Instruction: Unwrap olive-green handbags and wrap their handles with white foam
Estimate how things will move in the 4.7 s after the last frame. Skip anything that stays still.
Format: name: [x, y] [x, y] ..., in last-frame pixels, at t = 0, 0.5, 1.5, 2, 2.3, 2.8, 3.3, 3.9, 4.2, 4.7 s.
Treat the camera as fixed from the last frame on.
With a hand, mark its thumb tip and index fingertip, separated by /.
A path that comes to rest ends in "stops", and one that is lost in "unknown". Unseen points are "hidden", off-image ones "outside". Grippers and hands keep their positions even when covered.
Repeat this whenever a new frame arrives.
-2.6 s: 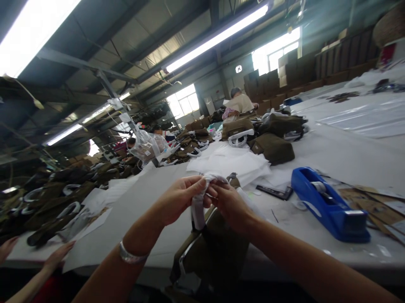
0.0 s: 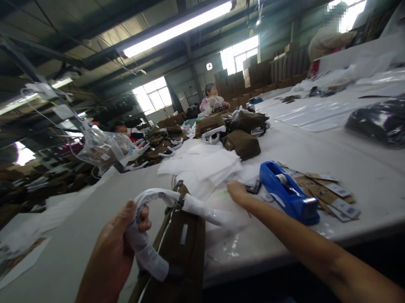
olive-green handbag with foam-wrapped handles: [179, 252] [188, 248] [192, 263] [194, 263] [193, 269] [190, 273] [186, 292] [189, 289] [189, 296] [186, 300]
serrated white foam tie strip: hidden [232, 180] [208, 197] [195, 192] [190, 195] [185, 199] [186, 205] [181, 201] [181, 206] [179, 212]
left hand: [141, 202]/[143, 209] [167, 187]/[169, 196] [198, 203]/[195, 199] unknown
right hand: [225, 192]/[227, 188] [230, 183]/[234, 183] [213, 205]/[211, 207] [191, 205]/[197, 216] [185, 209]/[192, 216] [195, 218]/[195, 219] [194, 223]/[191, 213] [184, 205]/[188, 207] [176, 210]/[182, 208] [190, 209]/[179, 211]

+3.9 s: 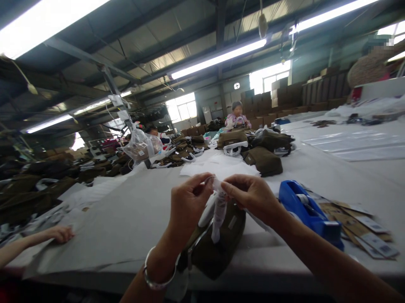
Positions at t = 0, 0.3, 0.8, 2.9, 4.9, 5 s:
olive-green handbag with foam-wrapped handles: [217, 241] [219, 239] [218, 240] [300, 149] hidden hidden
left hand: [214, 181]/[216, 176] [217, 188]/[221, 183] [217, 181]/[210, 167] [215, 197]/[219, 193] unknown

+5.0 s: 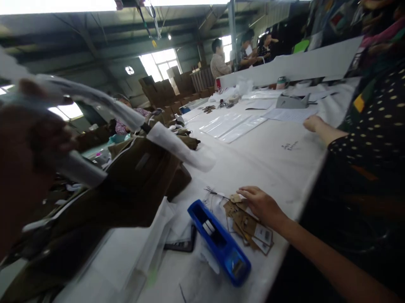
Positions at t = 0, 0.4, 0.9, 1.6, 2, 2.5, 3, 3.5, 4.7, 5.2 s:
brown paper hang tag: hidden hidden hidden hidden [249, 204] [278, 195] outside hidden hidden hidden
right hand: [245, 198]/[236, 193] [240, 204]/[232, 199] [239, 189]/[237, 184] [243, 203]/[248, 199] [255, 201]/[253, 200] [289, 194]/[278, 184] outside unknown

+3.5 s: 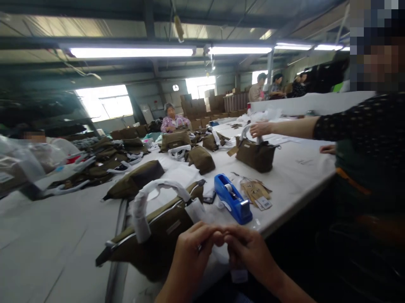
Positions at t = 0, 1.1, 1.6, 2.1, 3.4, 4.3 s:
olive-green handbag with foam-wrapped handles: [158, 236] [168, 237] [163, 233] [155, 227] stops
brown paper hang tag: [238, 269] hidden hidden [171, 253] [165, 243] [163, 242]
left hand: [220, 233]/[226, 234] [138, 234]/[146, 235] unknown
right hand: [222, 234]/[217, 233] [163, 236]/[153, 239] [175, 258]/[171, 246] [161, 233]/[164, 232] [161, 227]/[163, 220] [157, 231]/[158, 231]

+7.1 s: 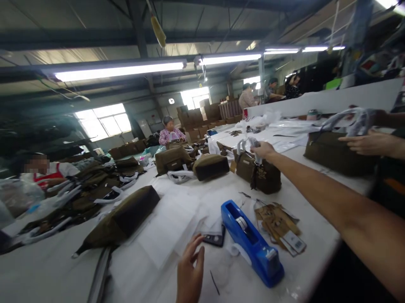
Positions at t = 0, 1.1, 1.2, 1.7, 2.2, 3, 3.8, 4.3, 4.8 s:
olive-green handbag with patterned charm: [258, 173] outside outside outside outside hidden outside outside outside
white foam sheet: hidden hidden hidden hidden hidden [167, 225] [167, 225] [172, 211] [177, 197]
left hand: [205, 246]/[205, 238] outside outside outside outside unknown
right hand: [249, 145]/[254, 140] outside/[87, 298] [163, 281]/[160, 251] outside outside/[165, 290] [164, 244]/[165, 236] [157, 251]/[159, 248] unknown

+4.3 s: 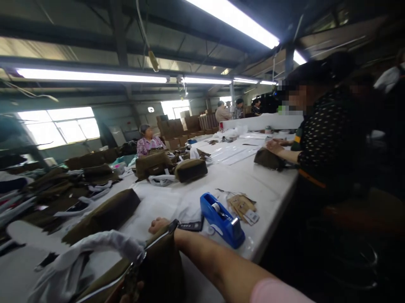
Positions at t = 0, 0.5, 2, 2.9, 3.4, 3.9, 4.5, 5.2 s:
white foam sheet: [157, 204] [162, 192] outside outside outside outside outside outside

